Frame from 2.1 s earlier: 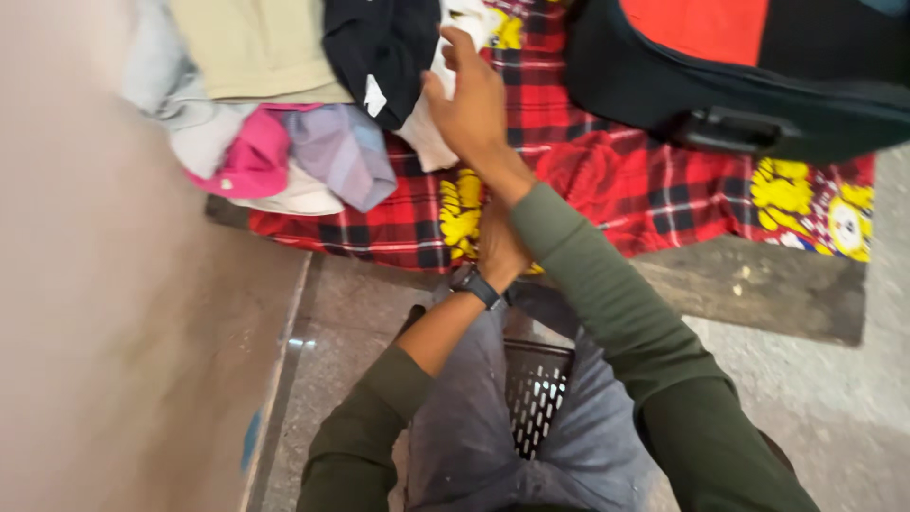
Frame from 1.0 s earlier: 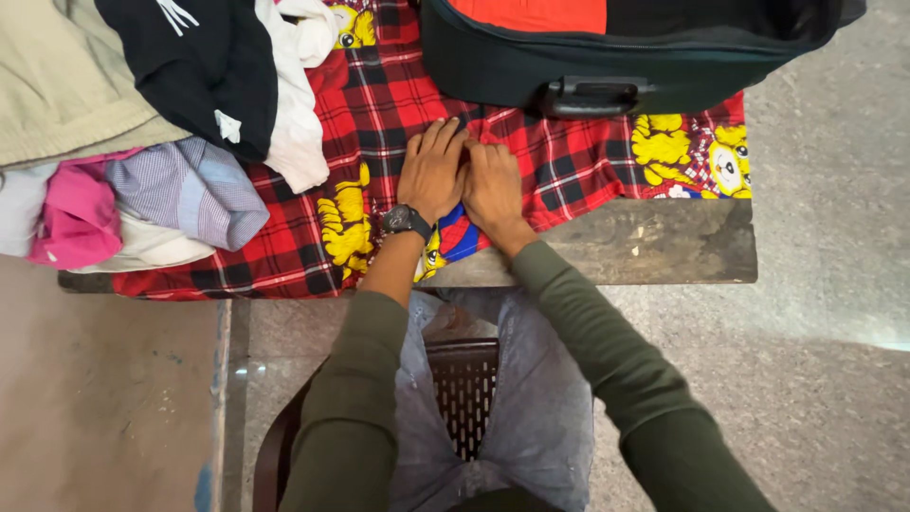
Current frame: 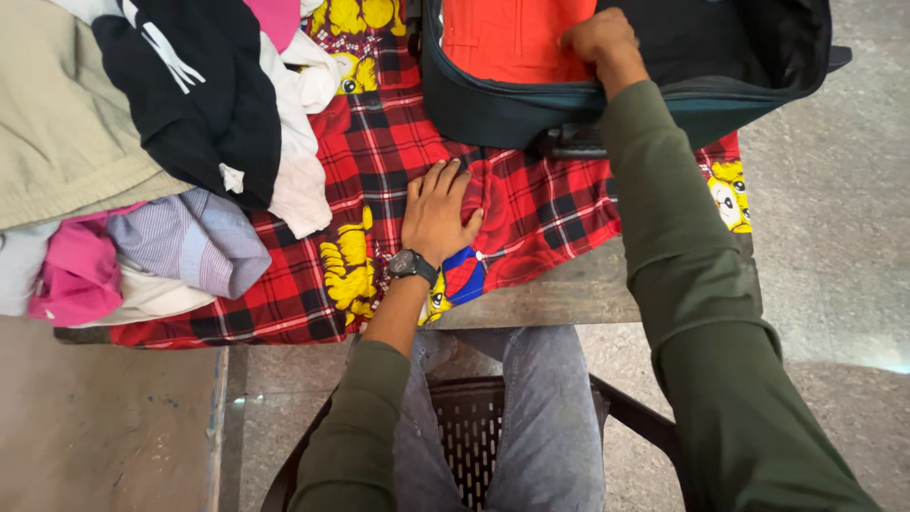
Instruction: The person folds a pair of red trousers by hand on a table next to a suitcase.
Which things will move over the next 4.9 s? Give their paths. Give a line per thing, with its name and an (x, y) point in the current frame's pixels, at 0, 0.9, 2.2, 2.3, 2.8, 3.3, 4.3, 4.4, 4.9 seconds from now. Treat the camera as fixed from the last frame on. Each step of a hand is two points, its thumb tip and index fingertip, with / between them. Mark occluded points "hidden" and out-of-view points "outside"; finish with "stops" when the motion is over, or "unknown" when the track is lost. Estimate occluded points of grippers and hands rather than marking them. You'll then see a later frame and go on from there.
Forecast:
red trousers: (515, 38) hidden (502, 294) (502, 297) (495, 312) (499, 321) (513, 272) (513, 309) (515, 304)
left hand: (478, 212)/(466, 171) (482, 201)/(481, 178) (459, 269)/(449, 219) (463, 269)/(448, 222) (450, 258)/(448, 220) (436, 253)/(452, 223) (378, 226)/(366, 222) (397, 229)/(384, 229) (459, 261)/(455, 230)

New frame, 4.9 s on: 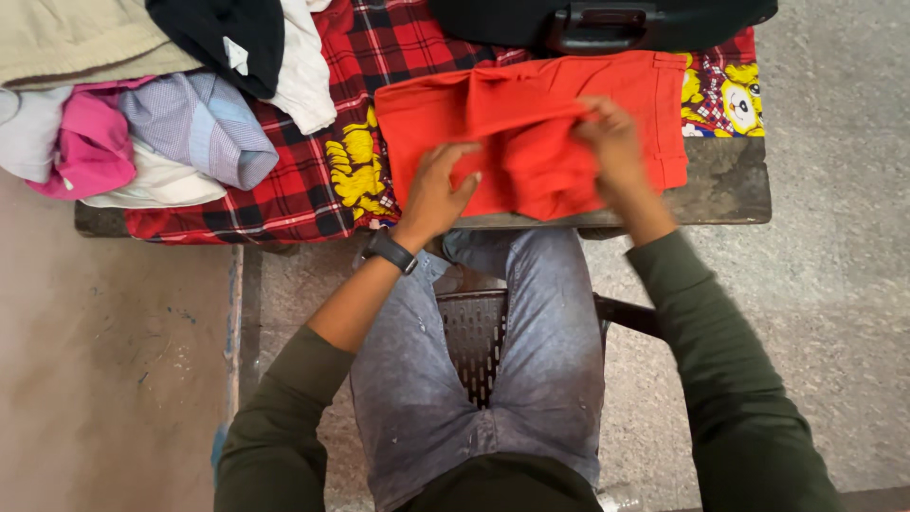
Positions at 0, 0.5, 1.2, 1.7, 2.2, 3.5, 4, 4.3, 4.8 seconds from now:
red trousers: (529, 138) (533, 135) (540, 129) (536, 128) (535, 126) (552, 126) (531, 125) (533, 129) (522, 135)
left hand: (474, 174)/(472, 143) (428, 170)/(419, 112) (440, 173)/(434, 138) (475, 223)/(469, 173) (463, 195)/(461, 184) (455, 188)/(446, 142) (446, 172)/(419, 123) (444, 175)/(422, 130) (485, 202)/(469, 124)
right hand: (583, 130)/(578, 107) (682, 110)/(684, 104) (695, 95)/(689, 90) (586, 204)/(585, 123) (635, 119)/(647, 126) outside (604, 119)/(669, 70) (656, 91)/(662, 69) (535, 170)/(526, 179)

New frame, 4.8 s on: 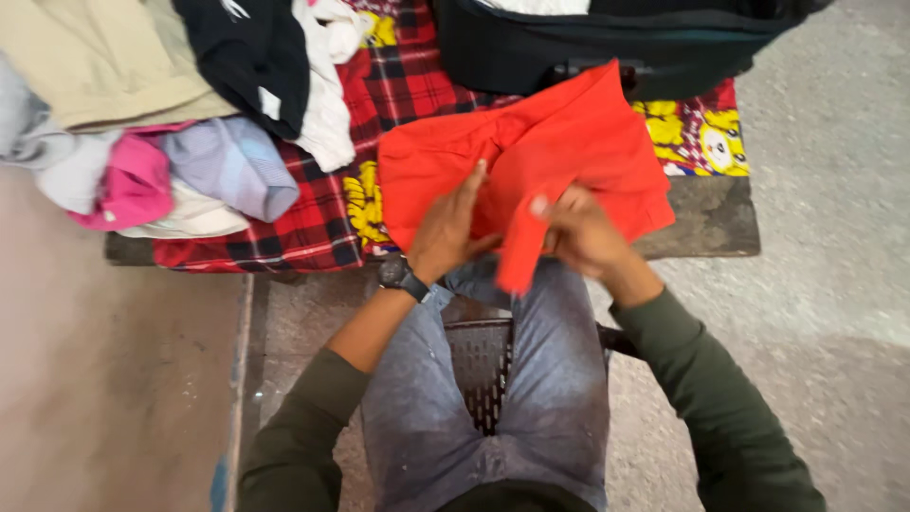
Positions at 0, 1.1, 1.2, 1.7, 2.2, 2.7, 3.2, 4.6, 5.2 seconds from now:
red trousers: (529, 171) (553, 171) (554, 170) (552, 152) (563, 163) (560, 167) (548, 161) (507, 162) (452, 169)
left hand: (494, 232)/(479, 161) (490, 258)/(480, 218) (488, 268)/(480, 218) (452, 214)/(455, 209) (467, 204)/(444, 209) (398, 183)/(385, 174) (469, 219)/(465, 195) (299, 139)/(282, 131) (239, 151)/(185, 132)
right hand: (541, 203)/(533, 211) (598, 167)/(626, 157) (563, 233)/(584, 183) (684, 128)/(699, 130) (654, 144)/(688, 124) (614, 188)/(635, 183) (619, 173)/(631, 181) (575, 206)/(587, 159) (669, 157)/(678, 131)

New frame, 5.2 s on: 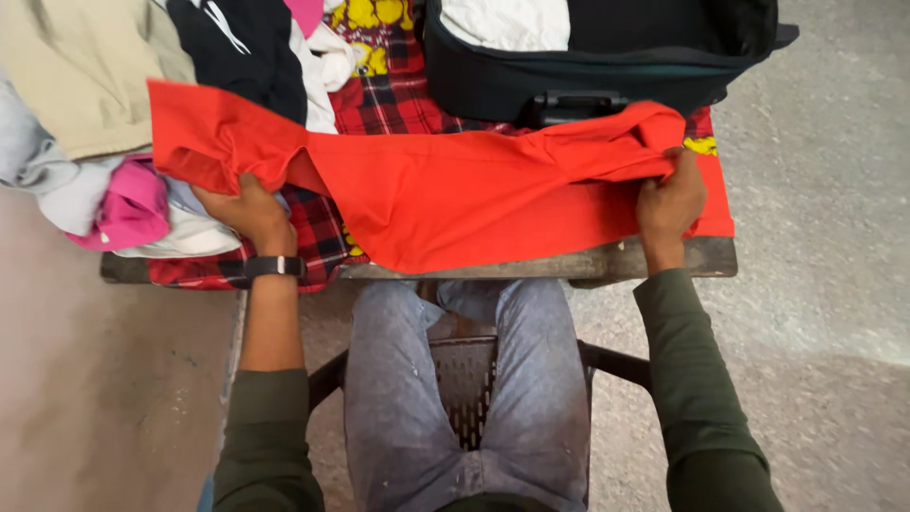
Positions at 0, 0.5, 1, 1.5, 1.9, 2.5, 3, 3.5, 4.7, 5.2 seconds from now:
red trousers: (448, 193) (438, 201) (431, 208) (440, 212) (438, 196) (433, 191) (421, 187) (419, 195) (422, 191) (464, 193)
left hand: (247, 178)/(197, 161) (229, 158)/(190, 142) (121, 134)/(113, 129) (410, 188)/(392, 152) (379, 173)/(351, 138) (457, 224)/(445, 192) (443, 196)/(440, 198) (511, 268)/(502, 209) (214, 166)/(247, 128) (217, 157)/(220, 151)
right hand: (658, 181)/(666, 156) (593, 194)/(618, 151) (540, 228)/(547, 189) (535, 229)/(546, 191) (539, 209)/(548, 179) (697, 192)/(716, 185) (477, 253)/(480, 236) (612, 174)/(626, 166) (641, 188)/(654, 190) (697, 182)/(721, 182)

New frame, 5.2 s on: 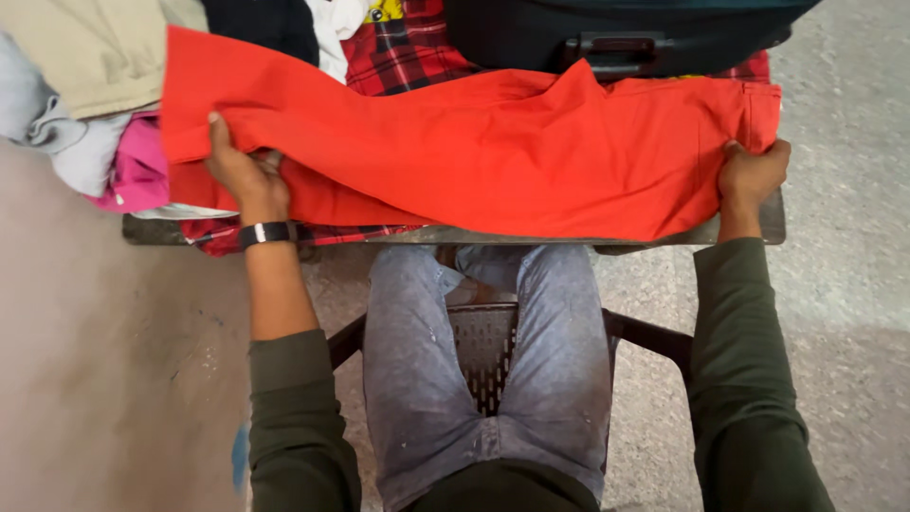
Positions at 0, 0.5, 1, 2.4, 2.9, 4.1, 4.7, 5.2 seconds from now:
red trousers: (476, 156) (468, 160) (466, 161) (460, 163) stops
left hand: (215, 117)/(218, 111) (185, 153)/(119, 165) (443, 176)/(433, 143) (354, 131)/(339, 101) (278, 182)/(242, 141) (445, 205)/(422, 159) stops
right hand: (731, 145)/(759, 145) (724, 149)/(767, 146) (579, 171)/(603, 125) (671, 126)/(684, 114) (598, 178)/(609, 152) (549, 184)/(573, 137) stops

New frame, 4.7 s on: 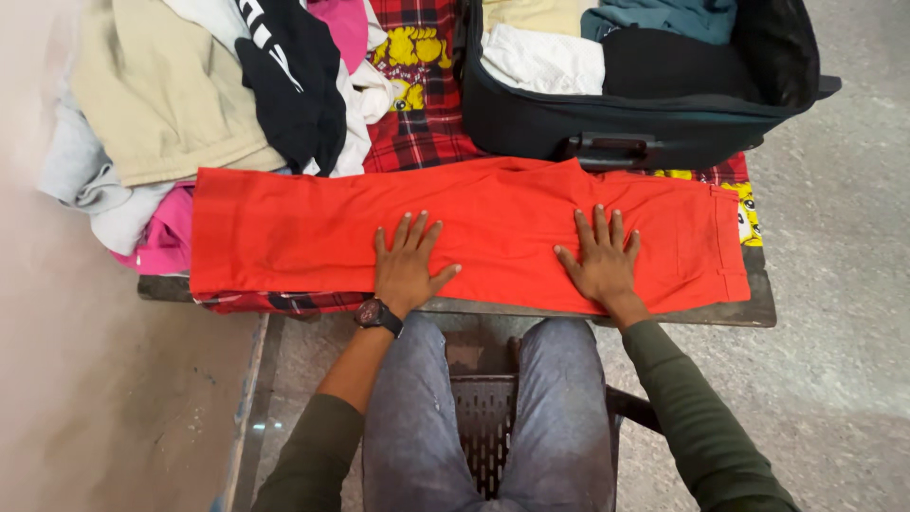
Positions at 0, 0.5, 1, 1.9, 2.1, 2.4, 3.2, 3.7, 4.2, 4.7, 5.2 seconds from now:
left hand: (457, 267)/(436, 219) (458, 264)/(436, 219) (458, 264)/(436, 219) (459, 266)/(437, 221) (468, 278)/(452, 228) (465, 291)/(458, 229) (467, 292)/(464, 272) (450, 252)/(446, 244) (436, 270)/(437, 251) (415, 256)/(411, 239) (400, 220)/(380, 214)
right hand: (557, 249)/(580, 208) (558, 247)/(580, 206) (558, 248)/(581, 207) (569, 252)/(589, 212) (605, 250)/(625, 217) (614, 302)/(622, 233) (589, 278)/(594, 275) (576, 271)/(599, 242) (622, 232)/(636, 217) (639, 236)/(656, 223) (632, 259)/(695, 251)

